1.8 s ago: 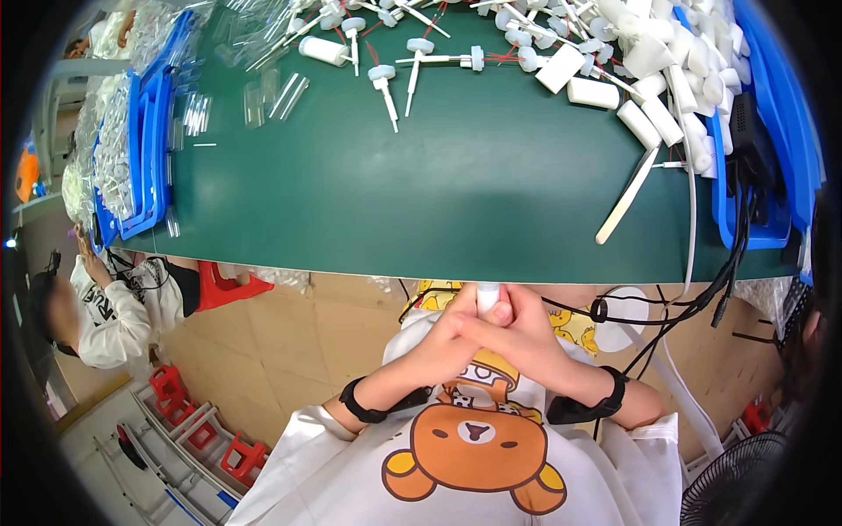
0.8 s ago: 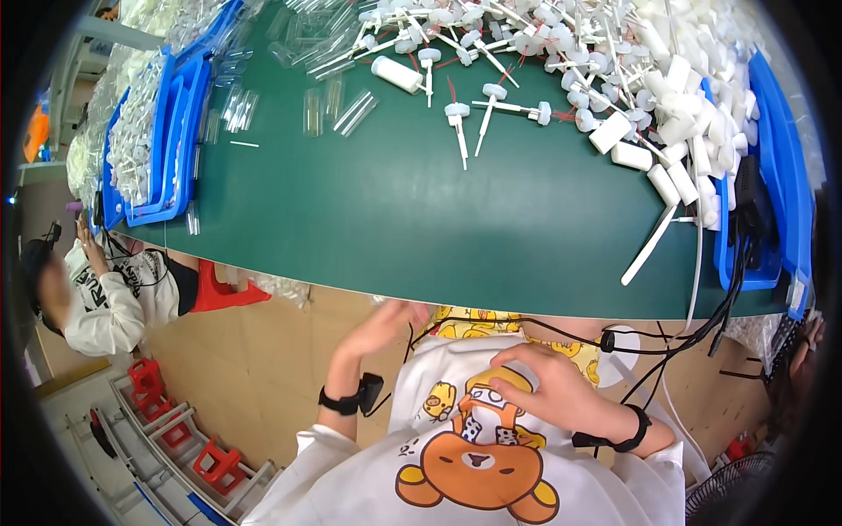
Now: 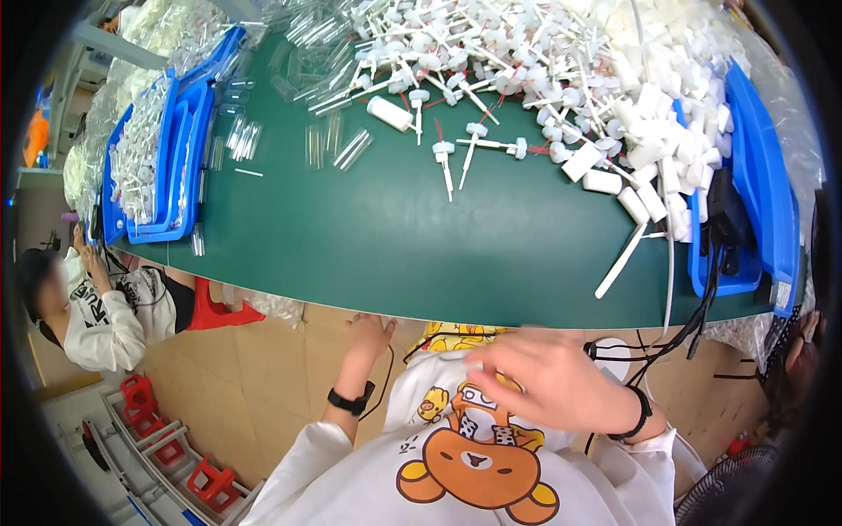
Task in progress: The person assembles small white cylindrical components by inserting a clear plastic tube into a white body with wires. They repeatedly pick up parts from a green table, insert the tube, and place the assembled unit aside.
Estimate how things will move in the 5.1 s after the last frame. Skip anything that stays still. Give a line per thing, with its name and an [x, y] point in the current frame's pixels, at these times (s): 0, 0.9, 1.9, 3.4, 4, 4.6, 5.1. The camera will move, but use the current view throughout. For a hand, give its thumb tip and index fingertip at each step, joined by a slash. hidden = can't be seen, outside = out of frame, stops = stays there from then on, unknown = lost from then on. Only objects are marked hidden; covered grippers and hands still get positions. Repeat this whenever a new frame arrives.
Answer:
white stem with grey cap and red wires: [504, 146] [532, 262] [604, 255] [588, 309] [572, 284] [573, 275] [578, 287]
white cylindrical sleeve: [634, 205] [634, 205] [620, 209] [555, 279] [556, 281] [569, 287] [570, 295]
left hand: [396, 323]/[375, 310] [438, 243]/[429, 226] [509, 257]/[509, 235] [553, 287]/[563, 256] [555, 295]/[573, 254] [565, 293]/[567, 237] [554, 302]/[551, 289]
right hand: [483, 385]/[484, 363] [528, 287]/[552, 289] [610, 271]/[618, 240] [573, 324]/[596, 275] [567, 290]/[588, 267] [580, 280]/[575, 255] [543, 327]/[560, 254]

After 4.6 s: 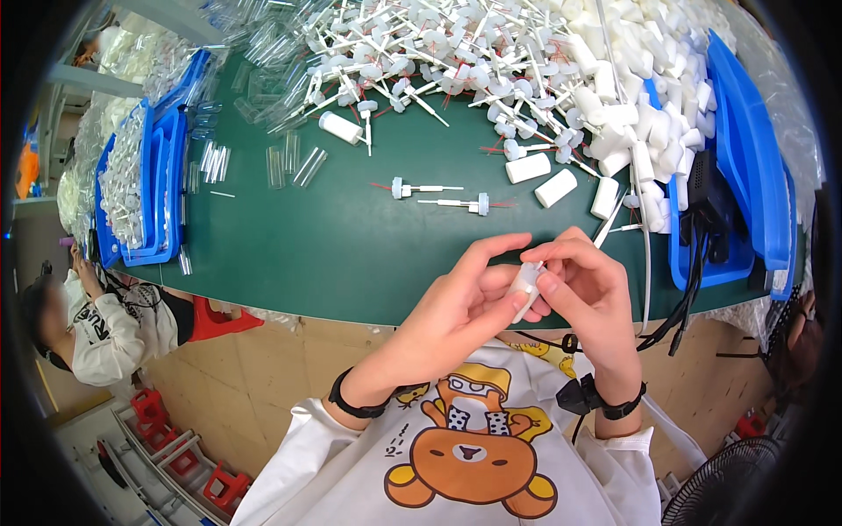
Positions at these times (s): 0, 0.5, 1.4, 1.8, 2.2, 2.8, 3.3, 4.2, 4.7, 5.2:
white stem with grey cap and red wires: [529, 279] [533, 291] [569, 325] [551, 328] [548, 331] [547, 315] [549, 332] [518, 371] [479, 329] [478, 331]
white cylindrical sleeve: [524, 292] [524, 301] [538, 322] [525, 328] [521, 328] [525, 331] [515, 340] [498, 376] [477, 340] [475, 338]
clear plastic tube: [309, 167] [309, 167] [447, 295] [483, 318] [483, 319] [495, 350] [487, 342] hidden hidden hidden
left hand: [520, 299]/[524, 238] [509, 308]/[507, 294] [430, 316]/[439, 285] [484, 344]/[488, 295] [487, 338]/[492, 296] [494, 367]/[500, 360] [500, 354]/[497, 314] [509, 389]/[520, 355] [485, 342]/[493, 349] [483, 335]/[495, 342]
right hand: [536, 284]/[529, 259] [500, 332]/[512, 258] [518, 333]/[534, 301] [505, 336]/[516, 309] [495, 338]/[509, 308] [500, 354]/[507, 320] [506, 358]/[513, 312] [531, 374]/[484, 352] [455, 355]/[458, 327] [463, 348]/[460, 335]

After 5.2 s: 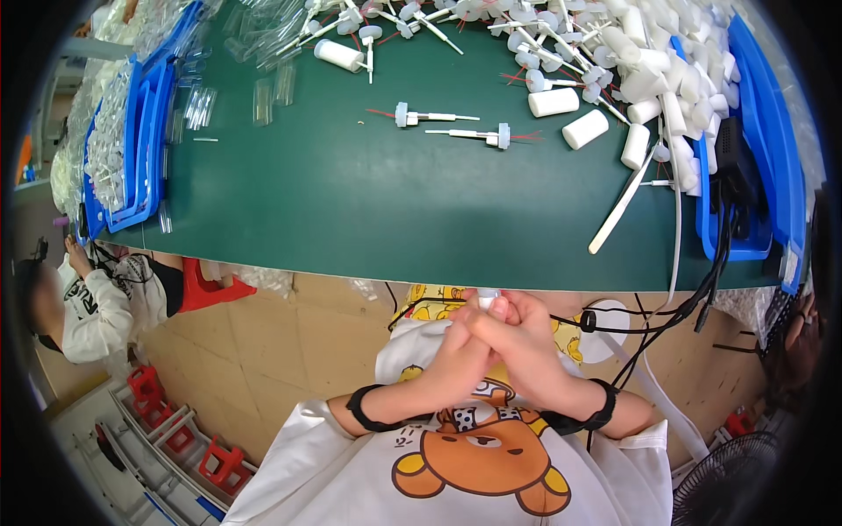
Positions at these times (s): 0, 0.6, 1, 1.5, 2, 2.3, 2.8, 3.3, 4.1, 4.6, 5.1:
white stem with grey cap and red wires: [488, 293] [488, 295] [474, 306] [481, 295] hidden hidden hidden hidden hidden hidden hidden
white stem with grey cap and red wires: [484, 135] [484, 135] [484, 135] [484, 135] [484, 135] [484, 135] [484, 135] [560, 140] [562, 359] [585, 339] [607, 320]
white cylindrical sleeve: [487, 301] [486, 304] [469, 317] [480, 307] hidden hidden hidden hidden hidden hidden hidden
white cylindrical sleeve: [584, 129] [584, 129] [584, 129] [584, 129] [584, 129] [584, 129] [584, 129] [605, 122] [505, 265] [517, 266] [506, 256]
left hand: [494, 298]/[507, 307] [499, 311]/[504, 306] [472, 318]/[483, 307] [493, 309]/[502, 304] [394, 259]/[392, 242] [395, 293]/[385, 274] [474, 360]/[483, 343] [505, 333]/[512, 315] [493, 279]/[503, 236] [499, 264]/[527, 214] [489, 238]/[525, 213]
right hand: [471, 312]/[467, 298] [457, 325]/[460, 292] [453, 340]/[453, 312] [452, 325]/[458, 303] [472, 387]/[480, 354] [483, 387]/[492, 360] [507, 166]/[512, 120] [572, 166]/[584, 146] [560, 366]/[580, 321] [573, 384]/[587, 306] [598, 347]/[580, 272]

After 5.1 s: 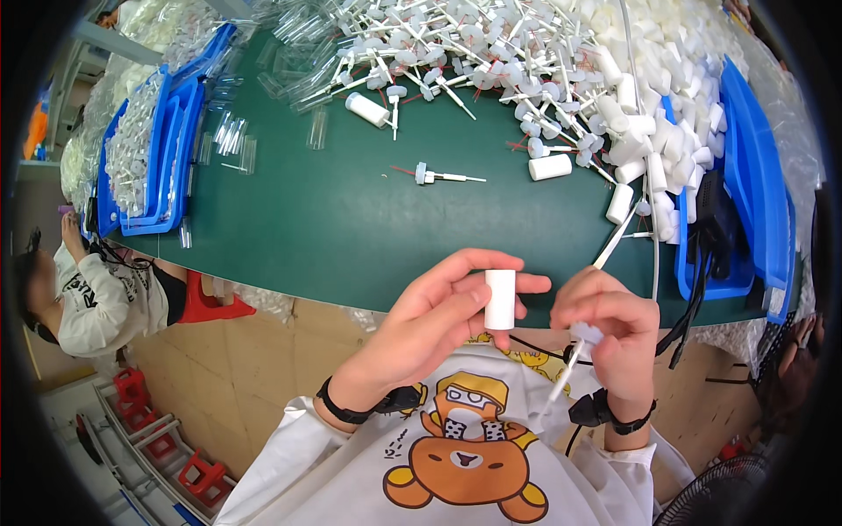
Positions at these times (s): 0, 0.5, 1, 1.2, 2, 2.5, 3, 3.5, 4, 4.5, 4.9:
white stem with grey cap and red wires: [578, 350] [531, 326] [528, 331] [529, 337] [530, 314] [528, 304] [533, 286] [577, 300] [594, 355] [586, 361] [579, 376]
white cylindrical sleeve: [500, 299] [512, 313] [515, 321] [513, 325] [515, 316] [522, 319] [525, 293] [555, 310] [563, 349] [556, 359] [549, 375]
clear plastic tube: [317, 128] [317, 128] [317, 128] [317, 128] [317, 128] [317, 128] [317, 128] [316, 126] [481, 332] [513, 353] [511, 369]
left hand: [487, 284]/[517, 264] [504, 310]/[528, 277] [504, 317]/[523, 293] [504, 323]/[524, 299] [515, 317]/[517, 292] [518, 322]/[507, 300] [515, 314]/[506, 296] [341, 151]/[332, 129] [463, 348]/[484, 310] [505, 376]/[518, 325] [503, 396]/[518, 351]
right hand: [571, 371]/[559, 313] [522, 348]/[536, 299] [527, 350]/[534, 313] [531, 355]/[535, 316] [525, 329]/[533, 305] [538, 304]/[529, 284] [502, 347]/[520, 256] [537, 338]/[541, 301] [524, 373]/[548, 335] [520, 384]/[537, 350] [517, 400]/[528, 370]

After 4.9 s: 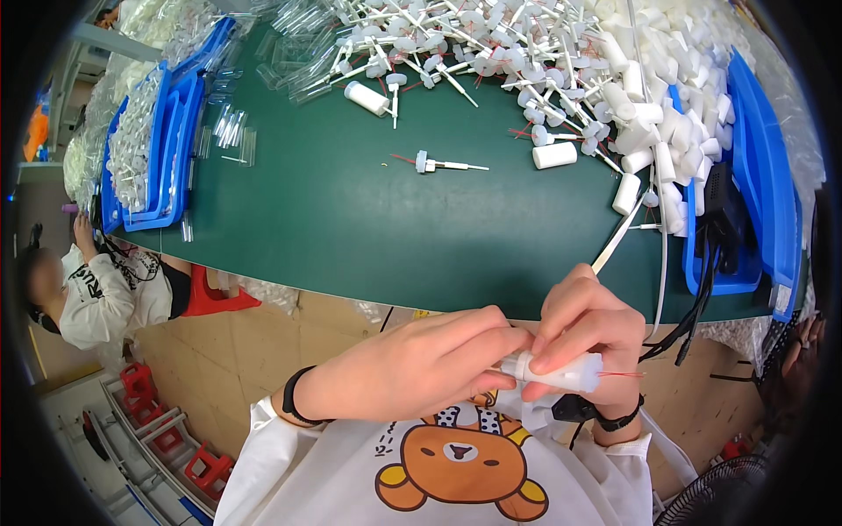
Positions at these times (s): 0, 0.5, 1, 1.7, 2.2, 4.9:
white stem with grey cap and red wires: [583, 372] [577, 348] [564, 334] [558, 319] [555, 335] [491, 319]
white cylindrical sleeve: [553, 371] [546, 350] [532, 337] [528, 329] [534, 343] [491, 324]
clear plastic tube: [513, 364] [502, 352] [498, 348] [492, 349] [505, 372] hidden
left hand: [504, 391]/[520, 345] [505, 383]/[523, 333] [521, 364]/[535, 323] [536, 350]/[542, 305] [550, 359]/[552, 330] [501, 324]/[506, 326]
right hand: [519, 396]/[531, 366] [535, 394]/[547, 333] [534, 353]/[537, 329] [545, 330]/[544, 316] [578, 337]/[534, 313] [479, 331]/[474, 334]

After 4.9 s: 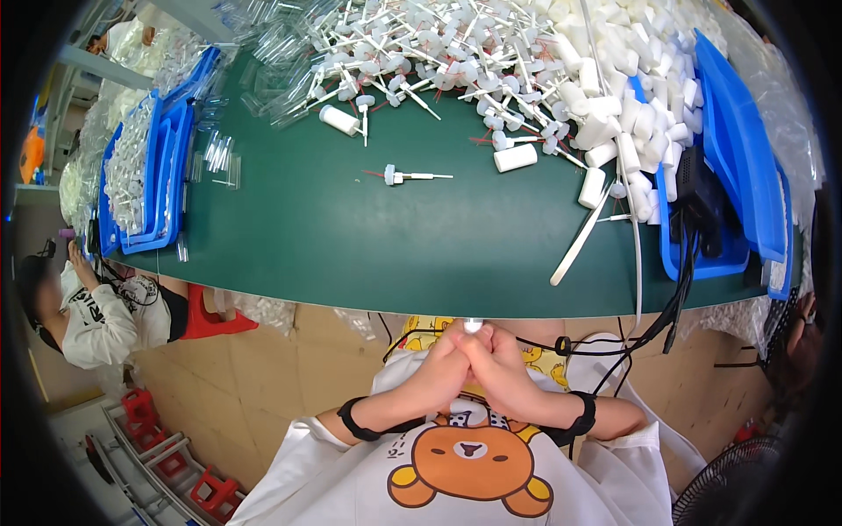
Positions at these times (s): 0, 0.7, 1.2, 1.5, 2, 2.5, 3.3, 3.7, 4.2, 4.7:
white stem with grey cap and red wires: [472, 322] [470, 330] [436, 338] hidden hidden hidden hidden hidden hidden hidden
white stem with grey cap and red wires: [405, 175] [405, 175] [405, 175] [405, 175] [405, 175] [427, 209] [483, 301] [534, 296] [572, 266] [549, 282]
white cylindrical sleeve: [472, 327] [468, 338] [430, 342] hidden hidden hidden hidden hidden hidden hidden
white cylindrical sleeve: [514, 158] [514, 158] [514, 158] [514, 158] [514, 158] [514, 158] [481, 243] [485, 247] [486, 275] [501, 272]
left hand: [483, 327]/[489, 330] [483, 340]/[490, 338] [431, 349]/[436, 344] [371, 301]/[367, 288] [389, 325]/[383, 312] [460, 367]/[465, 360] [458, 230]/[483, 213] [484, 264]/[500, 220] [500, 306]/[502, 251] [504, 295]/[516, 244]
right hand: [460, 334]/[457, 338] [442, 351]/[457, 331] [436, 362]/[441, 332] [461, 362]/[470, 330] [460, 368]/[460, 352] [423, 210]/[403, 191] [501, 300]/[475, 268] [540, 286]/[528, 259] [589, 275]/[577, 245] [553, 290]/[544, 243]

